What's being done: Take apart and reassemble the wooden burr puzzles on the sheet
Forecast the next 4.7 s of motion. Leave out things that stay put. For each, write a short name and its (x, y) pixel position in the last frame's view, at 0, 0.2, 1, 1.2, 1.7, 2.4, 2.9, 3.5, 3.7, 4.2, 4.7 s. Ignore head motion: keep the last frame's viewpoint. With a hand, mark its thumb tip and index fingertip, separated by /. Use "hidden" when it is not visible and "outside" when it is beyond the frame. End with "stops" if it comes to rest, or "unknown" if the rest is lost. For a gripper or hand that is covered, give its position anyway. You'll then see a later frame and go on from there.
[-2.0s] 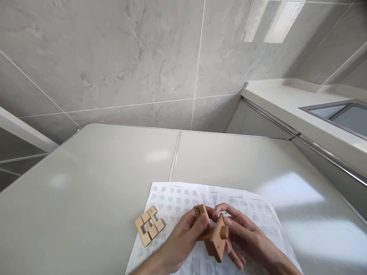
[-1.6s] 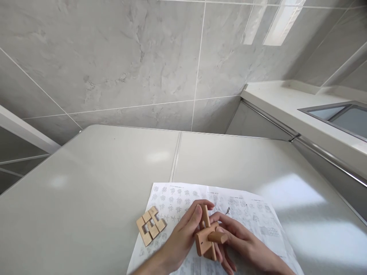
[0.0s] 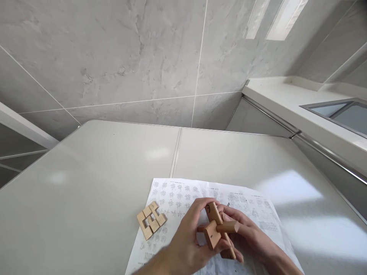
dark wooden cross burr puzzle: (218, 230) (224, 219) (261, 192) stops
light notched wooden puzzle piece: (144, 225) (144, 225) (144, 225) (145, 228) (148, 236) (174, 212) (203, 209) (204, 204) stops
light notched wooden puzzle piece: (151, 219) (151, 219) (151, 219) (151, 219) (154, 226) (179, 206) (210, 211) stops
light notched wooden puzzle piece: (158, 214) (158, 214) (158, 214) (158, 214) (159, 219) (184, 202) (218, 211) (218, 197) (219, 195) (223, 196) (210, 208)
left hand: (235, 253)/(221, 204) (227, 239)/(212, 195) (183, 231)/(190, 211) (162, 229)/(162, 202) (158, 227)/(154, 203) (185, 208)/(183, 189) (215, 232)/(209, 198) (217, 221)/(206, 191) (217, 220)/(206, 190) (215, 221)/(205, 191) (216, 224)/(207, 193)
right hand: (219, 217)/(217, 226) (228, 201)/(224, 215) (274, 196)/(274, 199) (283, 210)/(285, 211) (243, 252)/(239, 246) (213, 217)/(211, 221) (223, 210)/(221, 211) (223, 207)/(219, 202) (224, 206)/(219, 200) (225, 209)/(220, 202) (221, 216)/(213, 209)

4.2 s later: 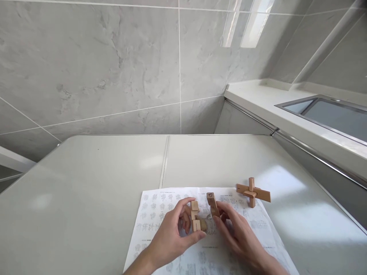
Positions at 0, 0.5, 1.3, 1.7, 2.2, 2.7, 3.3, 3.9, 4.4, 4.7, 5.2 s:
light notched wooden puzzle piece: (195, 215) (196, 216) (198, 223) (198, 224) (199, 228) (199, 231) (200, 233) (200, 235) (185, 205) (187, 207) (188, 208)
light notched wooden puzzle piece: (213, 205) (200, 219) (199, 221) (199, 222) (199, 224) (199, 225) (200, 225) (200, 227) (184, 199) (186, 200) (186, 201)
left hand: (207, 233)/(196, 201) (208, 236)/(198, 203) (211, 249)/(203, 210) (212, 253)/(202, 211) (212, 262)/(204, 215) (211, 265)/(204, 222) (211, 266)/(205, 222) (212, 268)/(205, 223) (195, 218)/(186, 195) (197, 221)/(187, 195) (198, 221)/(188, 196)
right hand: (216, 218)/(210, 211) (212, 227)/(203, 220) (213, 229)/(205, 221) (212, 229)/(206, 221) (213, 230)/(206, 225) (213, 230)/(207, 226) (213, 228)/(208, 226) (214, 229)/(208, 227) (209, 229)/(203, 217) (204, 236)/(196, 221) (205, 232)/(198, 226)

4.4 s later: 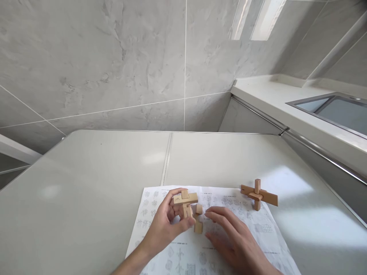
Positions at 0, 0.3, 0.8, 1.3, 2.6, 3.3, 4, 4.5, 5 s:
light notched wooden puzzle piece: (186, 205) (189, 208) (189, 208) (191, 209) (201, 233) (201, 238) (209, 230) (229, 194) (235, 191)
light notched wooden puzzle piece: (198, 218) (198, 218) (204, 223) (208, 214) (207, 233) (205, 237) (212, 229) (232, 193) (236, 192)
light notched wooden puzzle piece: (185, 199) (188, 201) (188, 201) (189, 202) (200, 224) (203, 226) (205, 223) (228, 192) (233, 191)
left hand: (196, 219)/(187, 194) (198, 221)/(188, 194) (199, 221)/(189, 195) (202, 224)/(191, 196) (210, 254)/(207, 214) outside/(208, 218) (208, 270)/(207, 205) (183, 211)/(191, 198) (179, 204)/(186, 198)
right hand: (211, 230)/(204, 217) (205, 237)/(196, 220) (206, 233)/(199, 226) (214, 218)/(212, 214) (215, 237)/(206, 231) (213, 235)/(208, 224) (215, 225)/(215, 250) (230, 199)/(229, 216) (233, 199)/(231, 208)

